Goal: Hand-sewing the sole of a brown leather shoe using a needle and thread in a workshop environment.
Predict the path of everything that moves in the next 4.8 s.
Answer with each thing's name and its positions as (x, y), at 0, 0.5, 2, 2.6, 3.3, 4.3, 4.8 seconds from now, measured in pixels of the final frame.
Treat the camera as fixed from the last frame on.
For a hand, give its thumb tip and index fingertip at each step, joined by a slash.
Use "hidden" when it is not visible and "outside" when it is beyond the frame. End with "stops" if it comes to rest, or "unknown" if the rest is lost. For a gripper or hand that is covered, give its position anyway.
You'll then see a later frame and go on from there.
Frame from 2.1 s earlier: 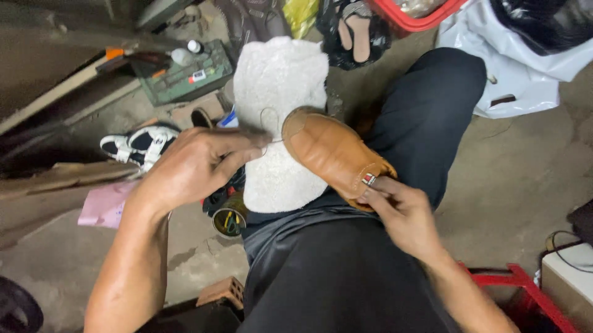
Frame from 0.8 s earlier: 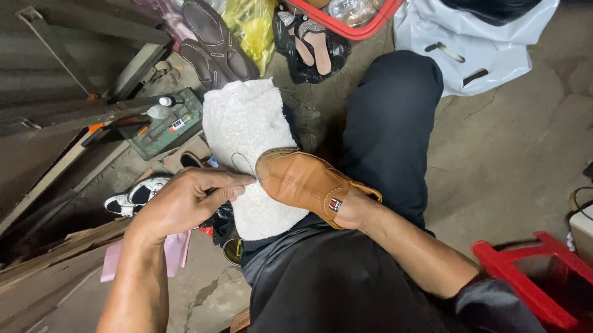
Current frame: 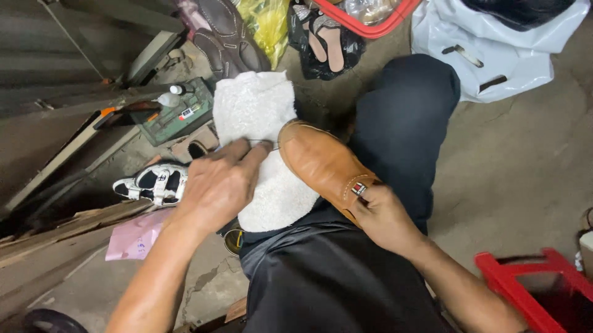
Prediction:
tan leather slip-on shoe: (329, 171) (332, 170) (317, 177) (318, 177) (326, 176) (325, 169) (325, 169)
wooden-handled sewing awl: (267, 150) (257, 147) (209, 168) (238, 125) hidden hidden hidden
dark sewing thread: (259, 141) (259, 136) (242, 137) (244, 137) (232, 159) (242, 133) (250, 168)
left hand: (253, 159)/(266, 157) (271, 149)/(254, 151) (220, 172)/(213, 163) (238, 112)/(237, 111) (143, 211)/(140, 251) (240, 155)/(249, 146) (241, 147)/(235, 123)
right hand: (355, 202)/(357, 215) (344, 187)/(345, 203) (270, 169)/(266, 126) (268, 171)/(258, 128) (278, 175)/(269, 122) (512, 220)/(505, 213) (390, 173)/(392, 159)

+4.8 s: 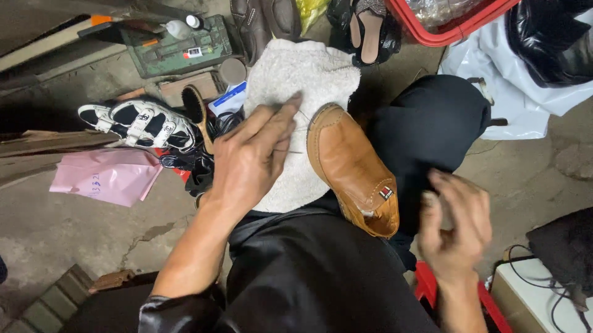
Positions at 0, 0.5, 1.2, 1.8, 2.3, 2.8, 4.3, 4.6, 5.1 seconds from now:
tan leather slip-on shoe: (354, 169) (343, 164) (348, 169) (362, 173) (367, 166) (365, 166) (366, 165) (369, 166) (364, 168)
wooden-handled sewing awl: hidden (263, 184) hidden hidden hidden (133, 129) hidden hidden (313, 117)
dark sewing thread: (296, 151) (278, 120) (292, 120) (323, 114) (312, 125) (293, 113) (277, 119) (273, 119) (284, 106)
left hand: (290, 123)/(299, 98) (295, 190)/(317, 157) (289, 151)/(273, 159) (300, 128)/(314, 107) (154, 165)/(153, 166) (155, 125)/(147, 127) (323, 136)/(337, 131) (325, 129)/(341, 128) (335, 115)/(350, 118)
right hand: (428, 194)/(434, 181) (326, 183)/(339, 143) (314, 165)/(323, 109) (330, 164)/(340, 107) (409, 207)/(411, 173) (392, 215)/(385, 206) (396, 204)/(391, 192) (400, 201)/(386, 192) (390, 205)/(369, 192)

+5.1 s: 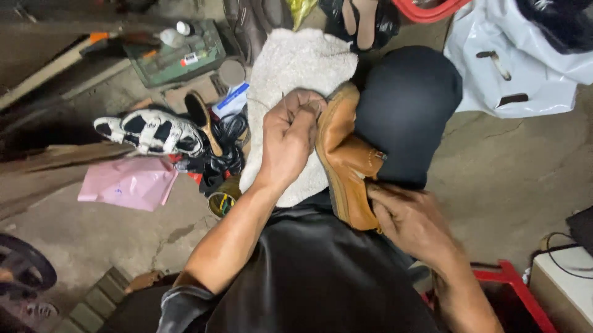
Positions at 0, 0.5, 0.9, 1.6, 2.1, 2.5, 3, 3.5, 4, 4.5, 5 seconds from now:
tan leather slip-on shoe: (349, 159) (352, 171) (345, 195) (351, 167) (349, 162) (357, 162) (353, 157) (353, 157) (354, 159) (348, 164) (362, 157)
wooden-handled sewing awl: (288, 111) (290, 114) hidden hidden (269, 136) (309, 144) (303, 134) (296, 123) (294, 130) (297, 132) (326, 125)
dark sewing thread: (259, 103) (263, 108) (253, 148) (261, 129) (251, 100) stops
left hand: (310, 107)/(326, 108) (313, 112)/(329, 116) (308, 178)/(307, 159) (314, 155)/(314, 138) (286, 145)/(276, 96) (322, 154)/(326, 147) (289, 145)/(293, 106) (277, 151)/(296, 120) (241, 159)/(294, 125) (253, 149)/(286, 149) (303, 132)/(341, 108)
right hand: (379, 195)/(356, 183) (389, 221)/(376, 199) (343, 237)/(373, 242) (335, 186)/(325, 185) (335, 202)/(330, 190) (345, 201)/(339, 190) (342, 192)/(331, 185) (337, 194)/(329, 182) (336, 192)/(329, 182) (332, 207)/(318, 194) (329, 187)/(340, 135)

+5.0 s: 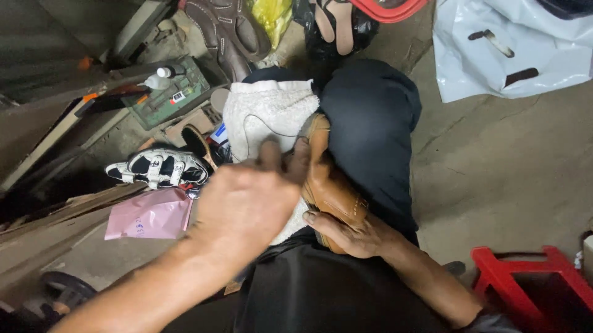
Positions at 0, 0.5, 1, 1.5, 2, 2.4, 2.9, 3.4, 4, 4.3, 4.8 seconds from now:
tan leather slip-on shoe: (332, 185) (302, 197) (298, 210) (293, 213) (296, 205) (289, 198) (306, 201) (309, 199) (327, 191) (329, 184) (337, 180)
wooden-handled sewing awl: (289, 159) (232, 175) (222, 195) (222, 192) (220, 196) (218, 178) (233, 193) (245, 193) (255, 183) (259, 178) (198, 190)
dark sewing thread: (259, 122) (259, 122) (259, 122) (259, 122) (259, 122) (259, 122) (259, 122) (259, 122) (259, 122) (237, 130) (246, 147)
left hand: (265, 171)/(303, 139) (211, 200)/(226, 194) (204, 216)/(212, 208) (201, 211)/(219, 205) (208, 214)/(221, 205) (204, 194)/(222, 183) (224, 204)/(242, 192) (239, 197)/(255, 198) (242, 196)/(257, 184) (268, 181)/(253, 182) (228, 199)/(194, 171)
right hand: (308, 216)/(315, 159) (464, 212)/(444, 231) (372, 232)/(372, 223) (416, 276)/(411, 265) (331, 227)/(339, 247) (303, 190)/(310, 201) (310, 187)/(314, 188) (300, 189)/(296, 183) (349, 209)/(371, 227) (341, 209)/(331, 197) (356, 215)/(361, 221)

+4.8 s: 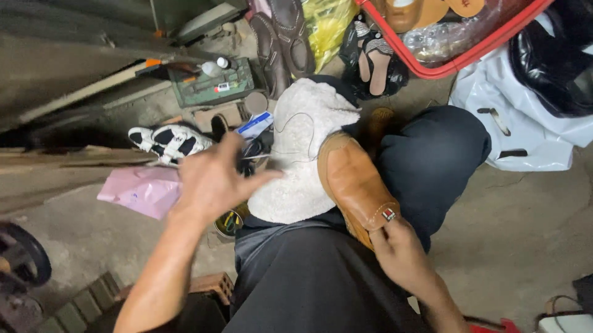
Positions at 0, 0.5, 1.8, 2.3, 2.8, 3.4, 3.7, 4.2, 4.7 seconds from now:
tan leather slip-on shoe: (359, 190) (357, 192) (365, 192) (404, 222) (404, 237) (358, 231) (328, 201) (351, 190) (357, 188)
wooden-handled sewing awl: (252, 158) (253, 167) hidden (313, 191) hidden hidden hidden (283, 165) (269, 158)
dark sewing thread: (298, 137) (305, 132) (282, 154) (298, 134) (298, 134) (285, 177) (290, 137) (313, 138) (311, 139)
left hand: (279, 171)/(249, 143) (276, 169)/(270, 161) (160, 187)/(170, 210) (321, 181)/(315, 183) (320, 189)/(329, 175) (219, 188)/(230, 178) (131, 164)/(135, 154) (305, 159)/(309, 147) (292, 162)/(293, 155)
right hand: (371, 223)/(372, 230) (411, 209)/(417, 183) (333, 178)/(349, 131) (397, 202)/(438, 157) (393, 228)/(436, 178) (328, 233)/(344, 166) (292, 183)/(305, 129) (322, 165)/(337, 116) (325, 164)/(341, 113)

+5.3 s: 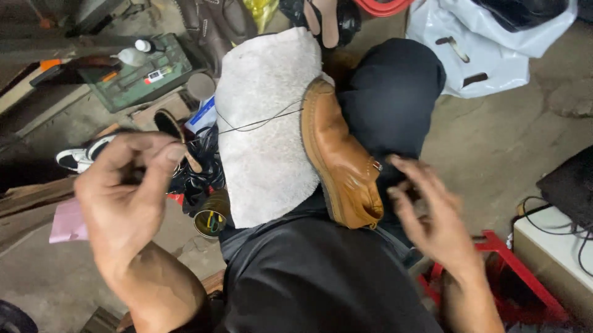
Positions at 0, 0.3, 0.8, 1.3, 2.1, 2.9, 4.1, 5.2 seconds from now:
dark sewing thread: (259, 122) (258, 124) (257, 123) (260, 112) (291, 103) (265, 111) (261, 120) (262, 111)
left hand: (178, 148)/(171, 145) (161, 159)/(153, 159) (149, 146)/(148, 143) (164, 103)/(143, 72) (276, 127)/(273, 111) (217, 100)/(219, 107) (270, 225)/(239, 232) (249, 153)/(155, 86)
right hand: (396, 196)/(395, 162) (374, 192)/(381, 176) (398, 207)/(401, 196) (402, 205)/(420, 227) (461, 173)/(470, 162) (327, 119)/(326, 101) (303, 131)/(303, 85) (303, 133)/(303, 88)

